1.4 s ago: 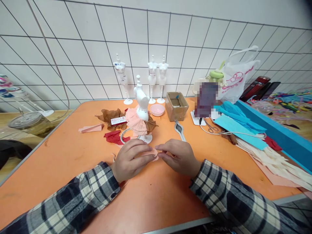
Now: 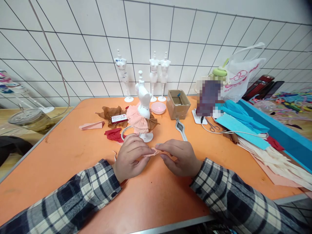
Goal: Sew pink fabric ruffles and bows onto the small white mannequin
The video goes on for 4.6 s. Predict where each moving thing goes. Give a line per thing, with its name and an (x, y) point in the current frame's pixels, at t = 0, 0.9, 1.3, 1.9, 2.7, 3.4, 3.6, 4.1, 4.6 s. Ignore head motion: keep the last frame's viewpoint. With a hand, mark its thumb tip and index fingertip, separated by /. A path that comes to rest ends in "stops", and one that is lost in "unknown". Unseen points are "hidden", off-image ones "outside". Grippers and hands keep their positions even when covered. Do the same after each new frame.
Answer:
pleated pink fabric ruffle: (153, 153) (150, 155) (150, 154) (151, 147) (154, 148) (154, 149) (155, 150) (151, 135) (145, 124)
left hand: (149, 152)/(156, 153) (150, 154)/(154, 155) (152, 155)/(156, 153) (153, 147)/(157, 145) (153, 146)/(159, 143) (154, 145)/(154, 147) (154, 146)/(155, 149) (146, 139)/(144, 134) (146, 129)/(150, 120)
right hand: (164, 155)/(157, 150) (160, 159)/(157, 158) (158, 155)/(157, 155) (157, 150)/(157, 145) (157, 146)/(159, 146) (159, 148)/(158, 149) (157, 148)/(155, 145) (155, 132)/(162, 125) (149, 117)/(156, 115)

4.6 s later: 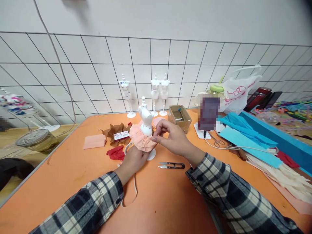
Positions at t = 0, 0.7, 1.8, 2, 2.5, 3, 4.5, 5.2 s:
small white mannequin with pink and brown skirt: (146, 128) (148, 131) (150, 131) (149, 131) (140, 126) stops
pleated pink fabric ruffle: (149, 142) (149, 147) (151, 147) (149, 146) (133, 137) (133, 137) hidden hidden
roll of white tape: (130, 148) (130, 148) (130, 148) (130, 148) (130, 148) (127, 149) (113, 147) (129, 179)
black thread snips: (172, 166) (172, 166) (172, 166) (172, 166) (172, 166) (168, 167) (170, 153) (170, 153)
left hand: (149, 147)/(154, 137) (151, 148)/(156, 141) (151, 150)/(155, 144) (150, 150)/(154, 147) (145, 145)/(145, 150) (146, 146)/(146, 145) (107, 142)/(108, 139) (137, 168)/(130, 163)
right hand: (152, 137)/(160, 135) (152, 141)/(154, 133) (153, 155)/(149, 152) (152, 154)/(142, 151) (166, 161)/(161, 160) (167, 165)/(164, 162) (171, 154)/(167, 150) (169, 155)/(167, 148)

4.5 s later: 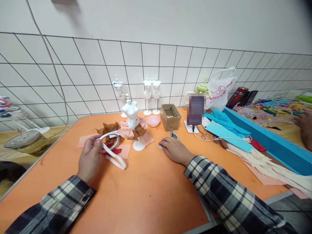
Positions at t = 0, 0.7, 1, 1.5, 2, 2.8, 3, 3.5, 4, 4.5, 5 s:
roll of white tape: (110, 141) (126, 159) (133, 162) (136, 163) (138, 161) (138, 162) (138, 164) (140, 166) (139, 161) (133, 158) (135, 159)
left hand: (103, 139)/(103, 137) (132, 160)/(126, 156) (141, 167)/(137, 160) (143, 173)/(139, 163) (141, 169)/(143, 163) (136, 169)/(142, 161) (136, 170)/(141, 163) (139, 171)/(145, 163) (136, 177)/(150, 173) (132, 170)/(141, 163) (134, 172)/(143, 164)
right hand: (164, 148)/(160, 145) (162, 149)/(160, 143) (146, 169)/(143, 165) (145, 172)/(143, 173) (150, 163)/(149, 163) (156, 159)/(148, 149) (150, 171)/(141, 162) (150, 166)/(147, 165) (149, 170)/(155, 180) (155, 156)/(154, 159) (153, 163)/(155, 167)

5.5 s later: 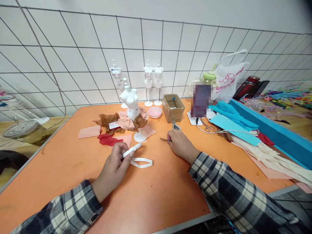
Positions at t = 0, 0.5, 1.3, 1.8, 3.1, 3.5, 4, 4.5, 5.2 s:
roll of white tape: (131, 151) (137, 152) (136, 151) hidden (116, 139) stops
black thread snips: (166, 140) (149, 150) (154, 142) (169, 136) (171, 139) stops
small pink fabric piece: (125, 139) (125, 139) (125, 139) (125, 139) (145, 150) (142, 152) (146, 153) (144, 155) (145, 157)
left hand: (132, 152)/(128, 152) (136, 155)/(132, 158) (132, 159)/(131, 162) unknown
right hand: (169, 141)/(169, 140) (151, 153)/(151, 155) (157, 145)/(158, 144) (169, 139)/(170, 135) (152, 159)/(151, 159) (151, 158)/(151, 159) (153, 158)/(153, 158) stops

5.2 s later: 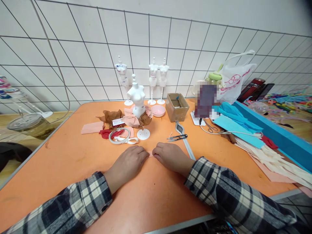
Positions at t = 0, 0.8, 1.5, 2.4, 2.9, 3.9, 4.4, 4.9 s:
small pink fabric piece: (151, 155) (151, 154) (150, 156) (153, 154) (154, 155) (151, 145) (154, 147) (156, 149)
left hand: (147, 158)/(147, 159) (150, 157)/(150, 156) (148, 158)/(149, 159) (145, 155)/(148, 157) (147, 157)/(149, 159) (145, 150)/(147, 155) (147, 154)/(153, 154) (147, 158)/(154, 156)
right hand: (155, 155)/(157, 156) (152, 156)/(155, 157) (152, 157)/(155, 159) (176, 132)/(170, 131) (171, 136)/(170, 138) (146, 159)/(149, 162) (150, 152)/(153, 157) (151, 154)/(153, 159)

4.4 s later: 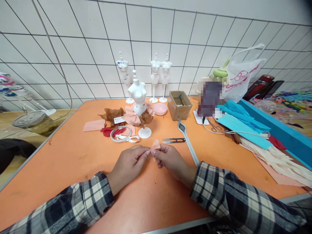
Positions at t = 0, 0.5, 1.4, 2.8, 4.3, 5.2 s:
small pink fabric piece: (155, 146) (156, 148) (153, 153) hidden (159, 145) (158, 145)
left hand: (148, 153)/(154, 153) (148, 157)/(156, 155) (141, 151)/(146, 153) (160, 161)/(162, 167) (153, 148)/(153, 157) (151, 151)/(154, 154)
right hand: (151, 151)/(154, 156) (152, 152)/(154, 158) (153, 154)/(148, 160) (160, 145)/(158, 140) (155, 150)/(157, 154) (155, 149)/(157, 157)

